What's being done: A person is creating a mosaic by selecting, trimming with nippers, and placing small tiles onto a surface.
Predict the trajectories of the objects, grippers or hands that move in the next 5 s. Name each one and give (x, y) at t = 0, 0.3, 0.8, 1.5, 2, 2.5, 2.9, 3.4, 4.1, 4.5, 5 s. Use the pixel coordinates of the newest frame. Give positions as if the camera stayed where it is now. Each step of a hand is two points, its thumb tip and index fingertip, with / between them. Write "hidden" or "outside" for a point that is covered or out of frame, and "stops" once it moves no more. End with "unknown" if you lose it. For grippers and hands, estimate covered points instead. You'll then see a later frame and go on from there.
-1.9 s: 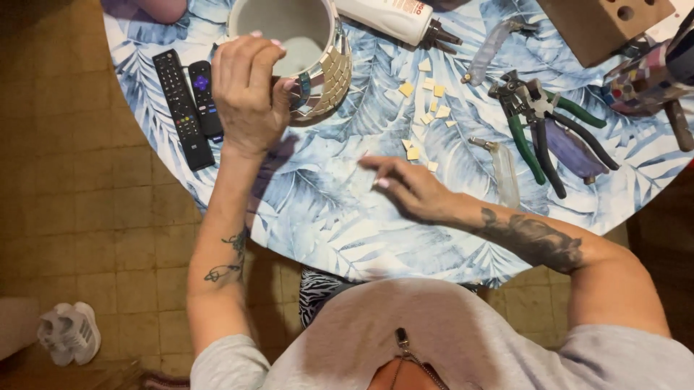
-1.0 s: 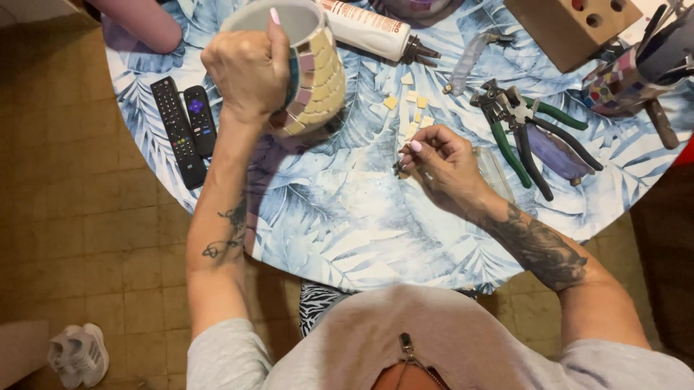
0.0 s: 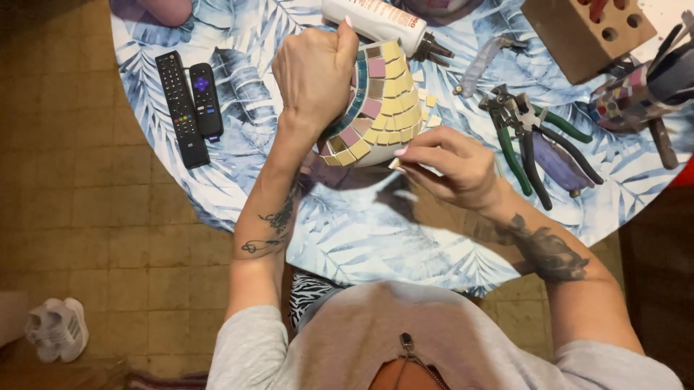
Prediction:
mosaic-covered pot: (367, 102) (361, 97) (359, 95) (360, 94) (359, 93) (360, 93) (360, 92) (359, 92) (357, 96) (315, 48) (271, 35)
small yellow tile piece: (396, 164) (370, 146) (368, 138) (368, 137) (367, 136) (368, 135) (368, 135) (368, 135) (363, 142) (371, 136) (375, 119)
left hand: (345, 23)/(332, 78) (338, 18)/(330, 72) (337, 12)/(325, 69) (337, 11)/(325, 68) (335, 12)/(325, 67) (336, 12)/(325, 68) (336, 12)/(326, 68) (335, 12)/(327, 67) (337, 16)/(327, 74) outside/(293, 49) (263, 10)/(268, 52)
right hand: (402, 164)/(401, 152) (384, 142)/(376, 134) (377, 141)/(386, 132) (374, 140)/(388, 131) (373, 140)/(402, 131) (373, 141)/(400, 130) (374, 140)/(396, 128) (374, 139)/(395, 128) (369, 144)/(373, 134) (377, 140)/(381, 131) (381, 122)/(384, 115)

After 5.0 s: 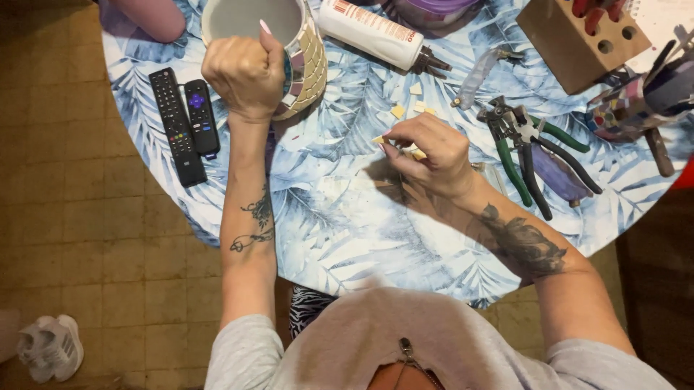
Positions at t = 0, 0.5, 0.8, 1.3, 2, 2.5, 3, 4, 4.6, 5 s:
mosaic-covered pot: (269, 54) (268, 71) stops
small yellow tile piece: (378, 141) (403, 146) (417, 159) hidden hidden hidden hidden (400, 154) stops
green-handled tile nippers: (511, 136) (511, 136) (511, 136) (516, 140) (514, 131) (517, 126) (564, 120) (448, 158) stops
left hand: (261, 31)/(266, 71) (350, 113)/(335, 84) (416, 154)/(428, 157) (421, 144)/(426, 162) (419, 143)/(419, 162) (405, 141)/(408, 161) (403, 137)/(396, 158) (398, 144)/(395, 158) stops
right hand: (384, 142)/(387, 136) (406, 149)/(410, 141) (417, 160)/(422, 156) (525, 158)/(561, 138) (509, 163)/(527, 161) (511, 156)/(527, 157) (558, 146)/(555, 134) (476, 177)/(456, 147) stops

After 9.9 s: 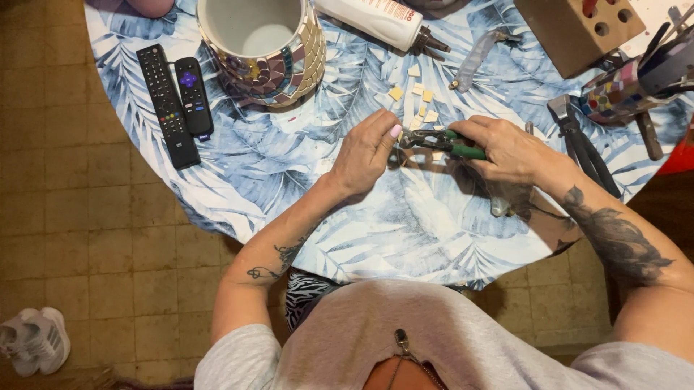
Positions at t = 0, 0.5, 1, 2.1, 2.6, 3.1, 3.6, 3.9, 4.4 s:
green-handled tile nippers: (445, 143) (443, 142) (448, 140) (449, 140) (449, 141) (448, 141) (449, 141) (450, 140) (524, 79)
left hand: (396, 127)/(396, 139) (396, 125)/(396, 138) (396, 125)/(396, 140) (396, 122)/(396, 140) (397, 124)/(396, 143) (396, 124)/(395, 144) (398, 125)/(397, 143) (400, 126)/(397, 144) (403, 129)/(414, 145)
right hand: (467, 156)/(450, 130) (464, 156)/(448, 130) (468, 156)/(451, 129) (466, 152)/(449, 128) (466, 154)/(448, 131) (467, 154)/(450, 131) (471, 154)/(449, 127) (470, 153)/(449, 126) (510, 113)/(553, 75)

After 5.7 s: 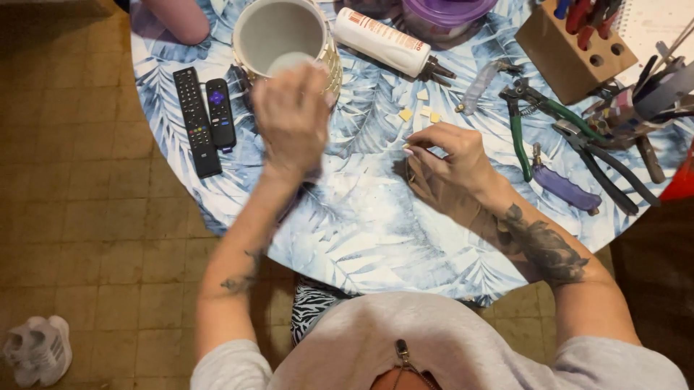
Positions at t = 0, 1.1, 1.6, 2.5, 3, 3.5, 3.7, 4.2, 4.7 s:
mosaic-covered pot: (286, 52) (306, 62) (305, 60) (302, 55) (299, 51) (360, 120) (394, 145) (396, 137) (395, 134)
small yellow tile piece: (408, 146) (333, 111) (333, 111) (314, 98) (309, 89) (369, 165) (397, 192) (408, 180) (404, 177)
left hand: (333, 90)/(325, 72) (318, 5)/(285, 42) outside/(286, 21) outside/(283, 28) outside/(276, 34) (380, 57)/(354, 91) (421, 83)/(380, 118) (425, 70)/(382, 110) (421, 68)/(383, 110)
right hand: (409, 147)/(407, 140) (337, 119)/(334, 105) (338, 115)/(340, 109) (318, 100)/(318, 89) (321, 91)/(310, 85) (378, 166)/(370, 159) (407, 190)/(400, 187) (414, 182)/(421, 178) (409, 179)/(419, 172)

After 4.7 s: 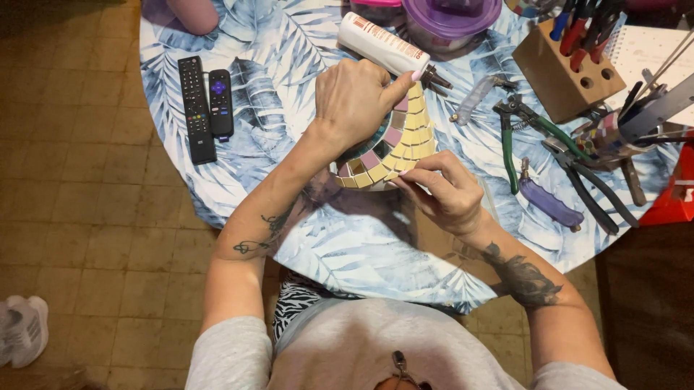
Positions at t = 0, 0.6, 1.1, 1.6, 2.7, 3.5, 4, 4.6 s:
right hand: (397, 178)/(407, 172) (393, 177)/(419, 172) (393, 176)/(408, 169) (394, 176)/(412, 169) (394, 178)/(420, 168) (394, 179)/(420, 168) (395, 178)/(418, 171) (394, 176)/(396, 168)

